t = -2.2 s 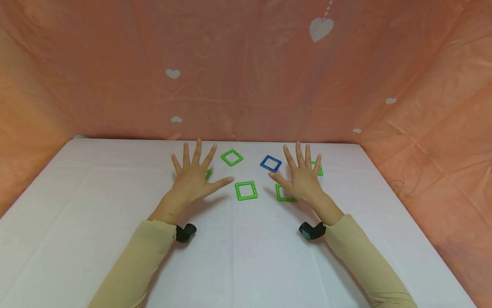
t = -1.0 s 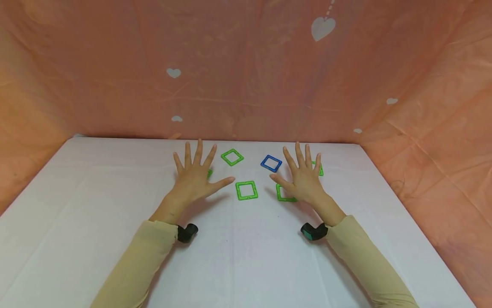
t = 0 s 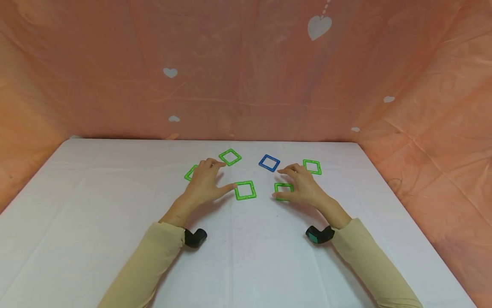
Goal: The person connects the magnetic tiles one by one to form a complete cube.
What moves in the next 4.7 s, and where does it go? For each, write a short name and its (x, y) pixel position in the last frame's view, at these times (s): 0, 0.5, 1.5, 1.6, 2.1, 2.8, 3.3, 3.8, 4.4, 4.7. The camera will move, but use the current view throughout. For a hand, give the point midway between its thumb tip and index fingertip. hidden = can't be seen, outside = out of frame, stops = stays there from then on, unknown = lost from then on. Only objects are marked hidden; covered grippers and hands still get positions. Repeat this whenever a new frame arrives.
green square magnetic tile: (284, 192) (284, 192) (283, 191) (282, 190) (275, 187) (267, 184) (263, 184) (258, 184) stops
left hand: (227, 176) (234, 182) (237, 190) stops
right hand: (273, 184) (273, 190) (272, 192) (272, 191) (269, 184) (263, 179) (260, 179) stops

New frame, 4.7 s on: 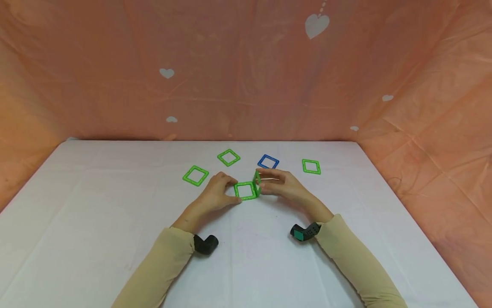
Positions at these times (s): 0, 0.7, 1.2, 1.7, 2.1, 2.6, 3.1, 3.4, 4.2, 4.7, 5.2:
green square magnetic tile: (257, 183) (257, 180) (256, 179) (253, 177) (251, 176) (247, 174) stops
left hand: (235, 191) (234, 195) (235, 197) (235, 198) (235, 196) (237, 182) stops
right hand: (255, 179) (258, 177) (259, 175) (257, 173) (256, 172) (252, 170) (249, 169) (254, 162) (262, 161) (264, 164) (263, 168)

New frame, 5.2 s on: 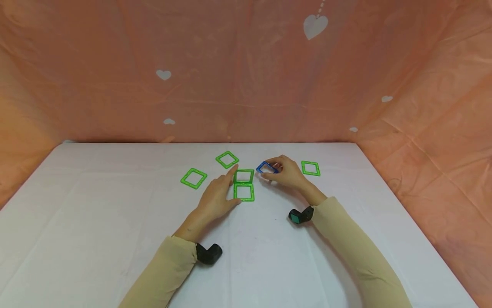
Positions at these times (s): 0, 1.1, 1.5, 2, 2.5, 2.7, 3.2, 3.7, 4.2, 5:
blue and brown square magnetic tile: (267, 169) (263, 180) (261, 182) (259, 184) (259, 186) (258, 186) (255, 186) (256, 186) (257, 183) (260, 181)
right hand: (262, 170) (258, 176) (257, 179) (256, 181) (255, 184) (255, 184) (253, 180) (253, 180) (255, 178) (257, 176)

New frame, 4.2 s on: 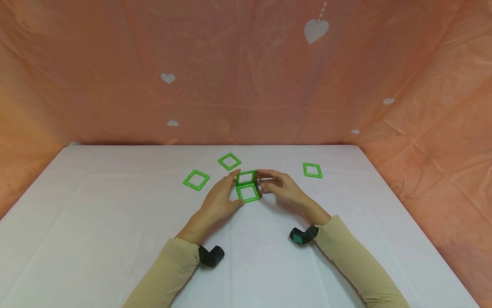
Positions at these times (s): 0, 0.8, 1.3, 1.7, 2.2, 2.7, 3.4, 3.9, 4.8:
left hand: (239, 185) (238, 177) (238, 175) (241, 176) stops
right hand: (256, 179) (259, 178) (261, 175) (259, 173) (258, 174) (259, 174) (271, 170) (287, 167) (303, 166)

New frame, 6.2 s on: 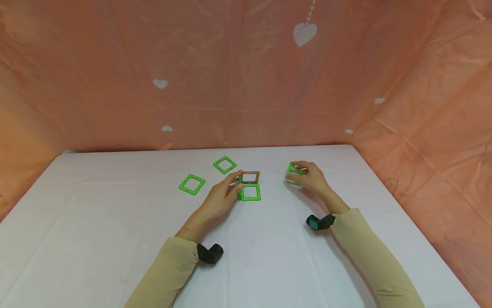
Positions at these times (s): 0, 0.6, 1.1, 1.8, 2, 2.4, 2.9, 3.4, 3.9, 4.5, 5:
green square magnetic tile: (294, 175) (285, 174) (278, 175) (270, 177) (268, 179) (265, 181) (261, 185) (260, 185) stops
right hand: (287, 170) (280, 168) (274, 170) (268, 173) (266, 174) (263, 176) (259, 180) (259, 180) (259, 179) (258, 178) (255, 179)

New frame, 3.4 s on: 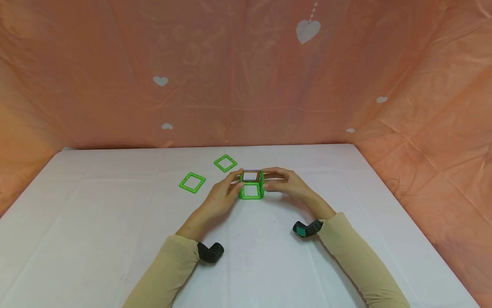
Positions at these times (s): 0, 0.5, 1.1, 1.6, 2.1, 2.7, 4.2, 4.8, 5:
green square magnetic tile: (251, 191) (250, 191) (250, 190) (249, 191) (247, 192) (244, 193) (234, 194) (228, 194) (228, 194)
green square magnetic tile: (241, 185) (240, 186) (239, 186) (238, 188) (236, 190) (237, 193) (233, 196) (227, 196) (227, 196)
blue and brown square magnetic tile: (251, 176) (250, 176) (249, 176) (245, 176) (239, 178) (235, 181) (224, 185) (217, 185) (217, 185)
green square magnetic tile: (261, 184) (261, 184) (261, 183) (258, 182) (253, 181) (249, 179) (234, 178) (227, 179) (227, 179)
left hand: (240, 177) (240, 177) (238, 177) (236, 178) (232, 179) (233, 180) (229, 180) (222, 180) (222, 180)
right hand: (260, 179) (260, 178) (259, 177) (256, 178) (251, 178) (250, 178) (241, 180) (235, 179) (236, 176)

